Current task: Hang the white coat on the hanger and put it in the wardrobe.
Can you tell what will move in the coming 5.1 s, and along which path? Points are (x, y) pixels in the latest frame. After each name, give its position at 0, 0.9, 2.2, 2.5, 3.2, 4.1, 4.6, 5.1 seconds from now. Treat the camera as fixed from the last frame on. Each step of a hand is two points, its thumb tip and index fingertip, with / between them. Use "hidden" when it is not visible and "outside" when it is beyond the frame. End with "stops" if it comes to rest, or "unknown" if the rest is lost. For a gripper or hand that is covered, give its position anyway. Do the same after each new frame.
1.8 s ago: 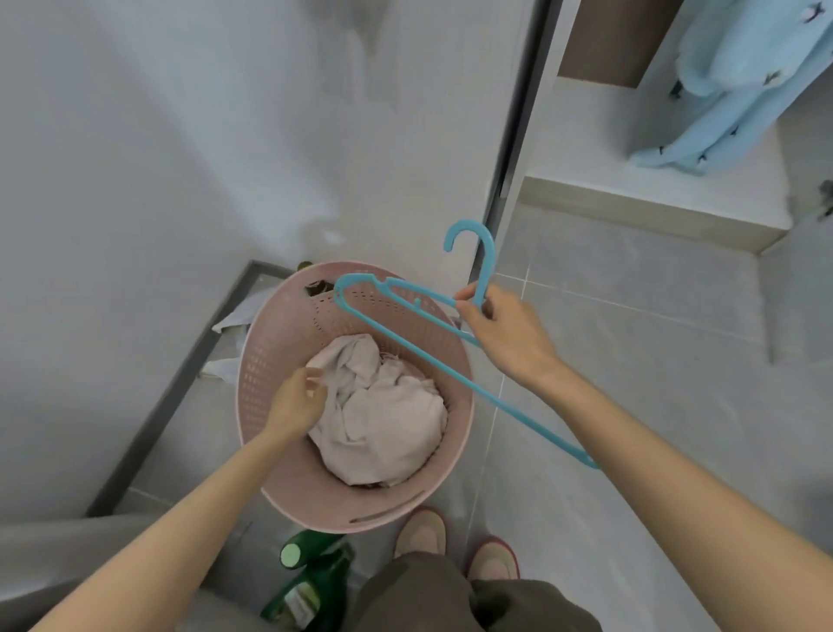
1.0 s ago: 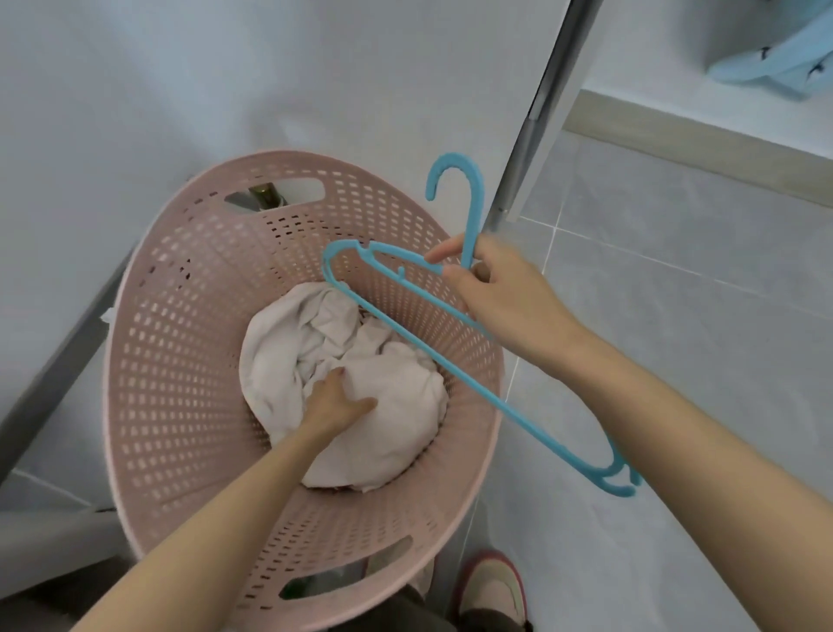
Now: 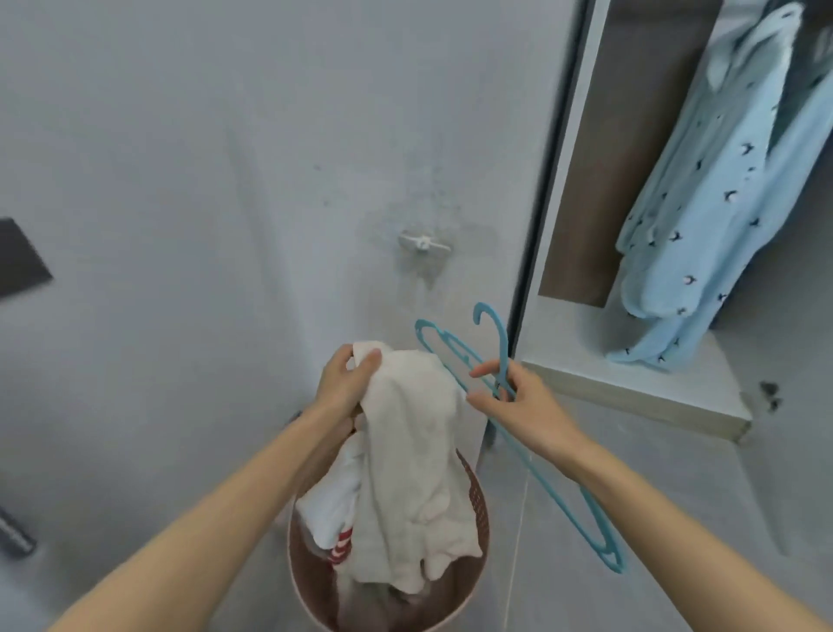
blue plastic hanger: (501, 410) (567, 249) (696, 320) (663, 410) (540, 433) (531, 338) (517, 448) (623, 319)
white zip jacket with red stripes: (401, 469) (339, 540) (446, 540) (395, 531) (414, 488) (357, 592) (370, 520) (503, 571)
left hand: (376, 350)/(375, 356) (343, 277)/(338, 296) (399, 403)/(407, 429) (374, 311)/(386, 331) outside (357, 277)/(367, 276) (382, 172)/(400, 170) (478, 386)/(415, 304)
right hand: (466, 391)/(469, 377) (530, 154)/(526, 186) (672, 225)/(661, 248) (612, 339)/(620, 342) (487, 292)/(479, 325) (469, 257)/(477, 247) (437, 342)/(456, 361) (548, 207)/(546, 237)

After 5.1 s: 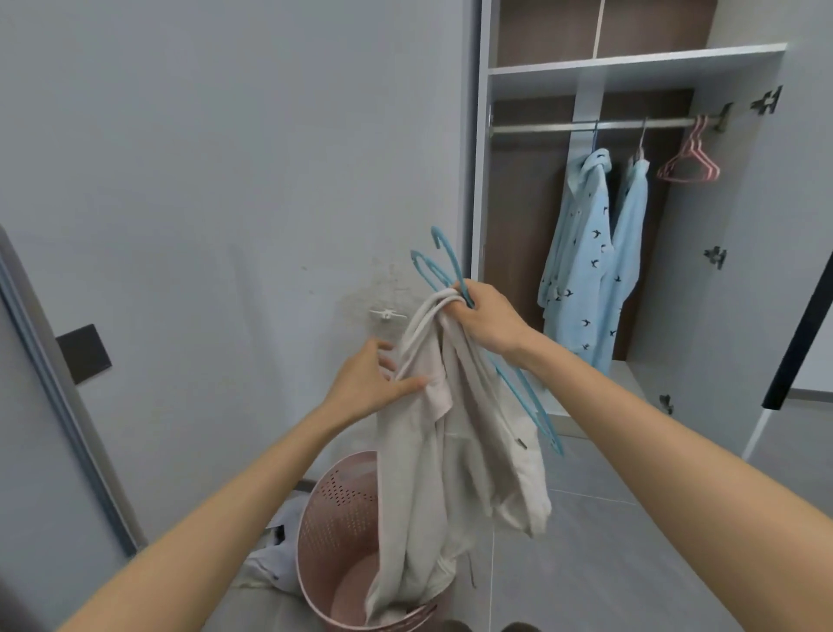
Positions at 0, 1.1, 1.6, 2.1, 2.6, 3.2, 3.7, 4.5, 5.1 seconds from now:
blue plastic hanger: (482, 339) (529, 486) (508, 443) (502, 336) (488, 381) (475, 370) (449, 322) (399, 388) (397, 339)
white zip jacket with red stripes: (442, 443) (388, 508) (443, 464) (441, 381) (423, 434) (400, 459) (359, 451) (389, 459) (384, 435)
left hand: (428, 381)/(391, 347) (386, 387)/(376, 405) (437, 312)/(448, 323) (417, 249)/(424, 261) (418, 386)/(421, 341) (415, 359)/(408, 333) (382, 329)/(355, 315) (336, 390)/(314, 379) (321, 348)/(312, 342)
right hand: (445, 296)/(446, 308) (507, 439)/(499, 462) (500, 397)/(489, 415) (509, 281)/(489, 299) (484, 328)/(474, 351) (478, 343)/(479, 358) (426, 453)/(435, 456) (519, 307)/(501, 298) (498, 261)/(473, 240)

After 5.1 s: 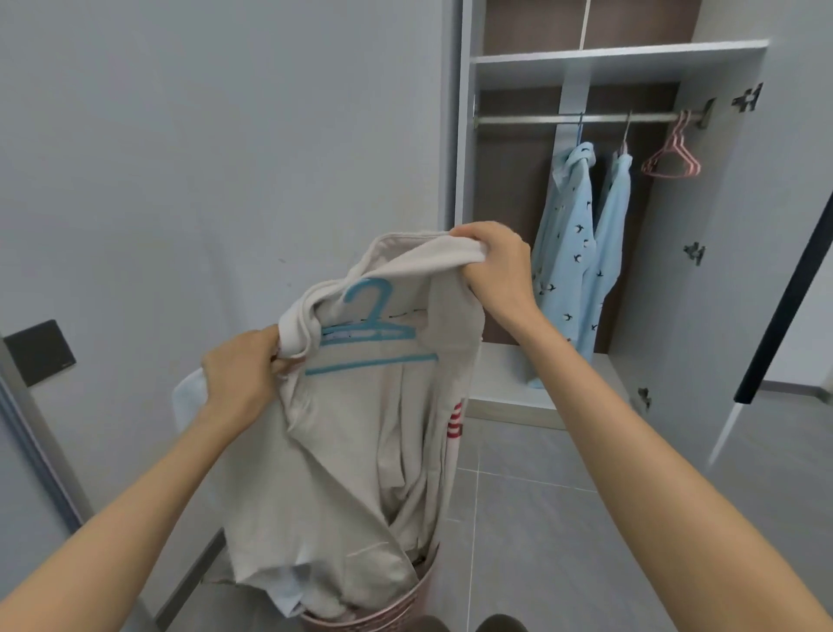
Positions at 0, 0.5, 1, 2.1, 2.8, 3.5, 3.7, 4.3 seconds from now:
blue plastic hanger: (371, 337) (347, 305) (346, 324) (363, 372) (410, 321) (560, 275) (593, 290) (763, 232)
white zip jacket with red stripes: (354, 437) (334, 411) (350, 437) (391, 494) (407, 434) (530, 432) (563, 436) (678, 339)
left hand: (292, 347)/(283, 340) (279, 340)/(255, 355) (301, 348)/(267, 380) (306, 402)/(268, 431) (351, 340)/(313, 354) (489, 281)/(435, 294) (527, 275)/(498, 294) (684, 195)/(653, 218)
right hand: (472, 260)/(446, 238) (429, 268)/(495, 220) (448, 297)/(455, 270) (464, 386)/(473, 384) (520, 211)/(511, 217) (621, 220)/(617, 235) (656, 242)/(651, 262) outside

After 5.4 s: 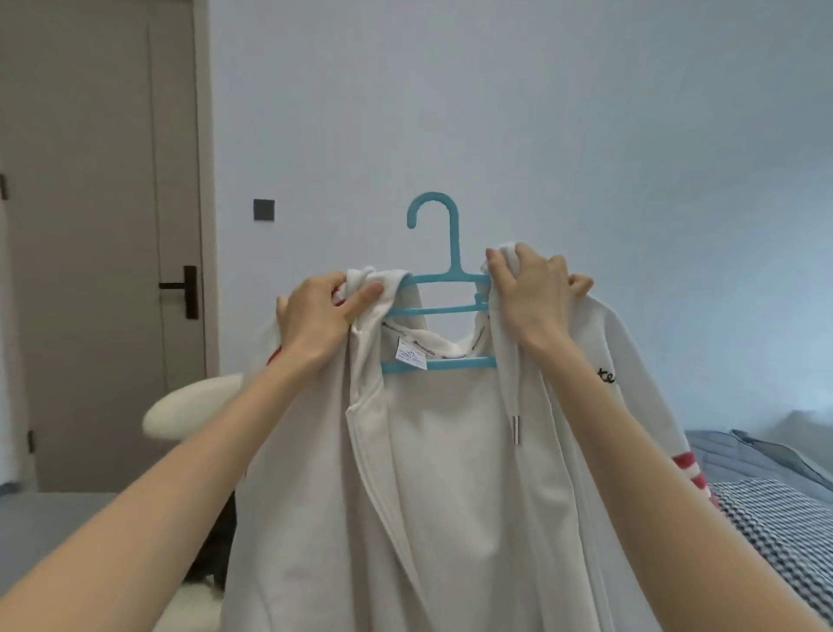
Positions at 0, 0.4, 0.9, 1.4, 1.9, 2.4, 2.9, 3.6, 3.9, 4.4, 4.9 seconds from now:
blue plastic hanger: (449, 309) (504, 441) (482, 495) (479, 546) stops
white zip jacket with red stripes: (449, 476) (497, 543) (477, 578) outside outside outside outside outside outside outside outside
left hand: (381, 276)/(335, 309) (454, 411)/(427, 428) (439, 461)/(428, 474) (445, 521)/(446, 508) outside outside outside outside outside outside outside
right hand: (500, 244)/(501, 274) (544, 398)/(542, 418) (514, 450)/(516, 466) (512, 520)/(508, 513) outside outside outside outside outside outside outside

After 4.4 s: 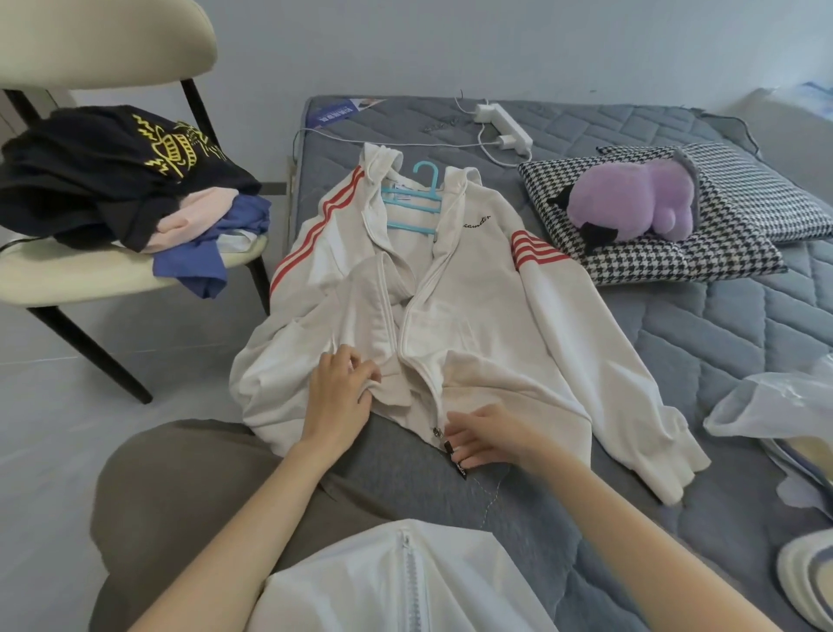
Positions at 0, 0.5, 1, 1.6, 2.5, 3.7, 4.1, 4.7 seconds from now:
left hand: (361, 387)/(371, 381) (398, 409)/(382, 450) (413, 390)/(405, 404) (416, 399)/(408, 398) (415, 404)/(403, 399) (412, 416)/(399, 419) (413, 421)/(406, 419) (415, 433)/(405, 432)
right hand: (446, 416)/(445, 437) (430, 402)/(430, 407) (439, 408)/(435, 413) (427, 418)/(426, 418) (425, 419)/(425, 416) (423, 416)/(427, 405) (427, 412)/(417, 409) (439, 356)/(428, 360)

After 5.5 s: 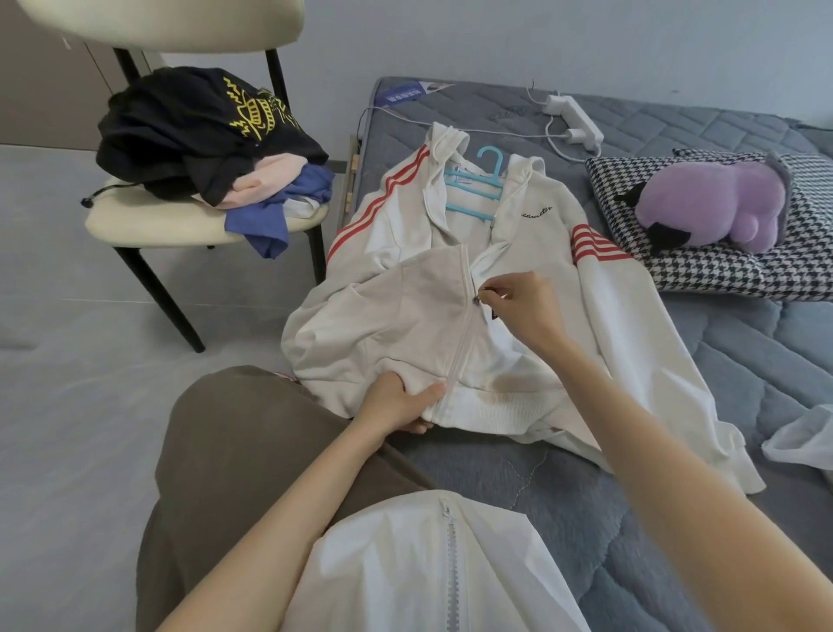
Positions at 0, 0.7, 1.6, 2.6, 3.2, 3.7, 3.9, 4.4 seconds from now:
blue plastic hanger: (479, 193) (479, 193) (479, 193) (479, 193) (488, 190) (500, 125) (503, 44) outside
white zip jacket with red stripes: (475, 306) (473, 303) (477, 292) (477, 287) (472, 312) (475, 260) (479, 210) outside
left hand: (446, 382)/(432, 402) (466, 355)/(450, 372) (481, 288)/(463, 306) (482, 287)/(457, 274) (466, 289)/(455, 259) (435, 236)/(434, 226) (400, 139)/(396, 123) outside
right hand: (487, 295)/(478, 299) (482, 299)/(476, 304) (489, 220)/(482, 225) (493, 172)/(499, 188) (488, 193)/(500, 192) (500, 100)/(509, 113) (504, 2)/(511, 20) outside

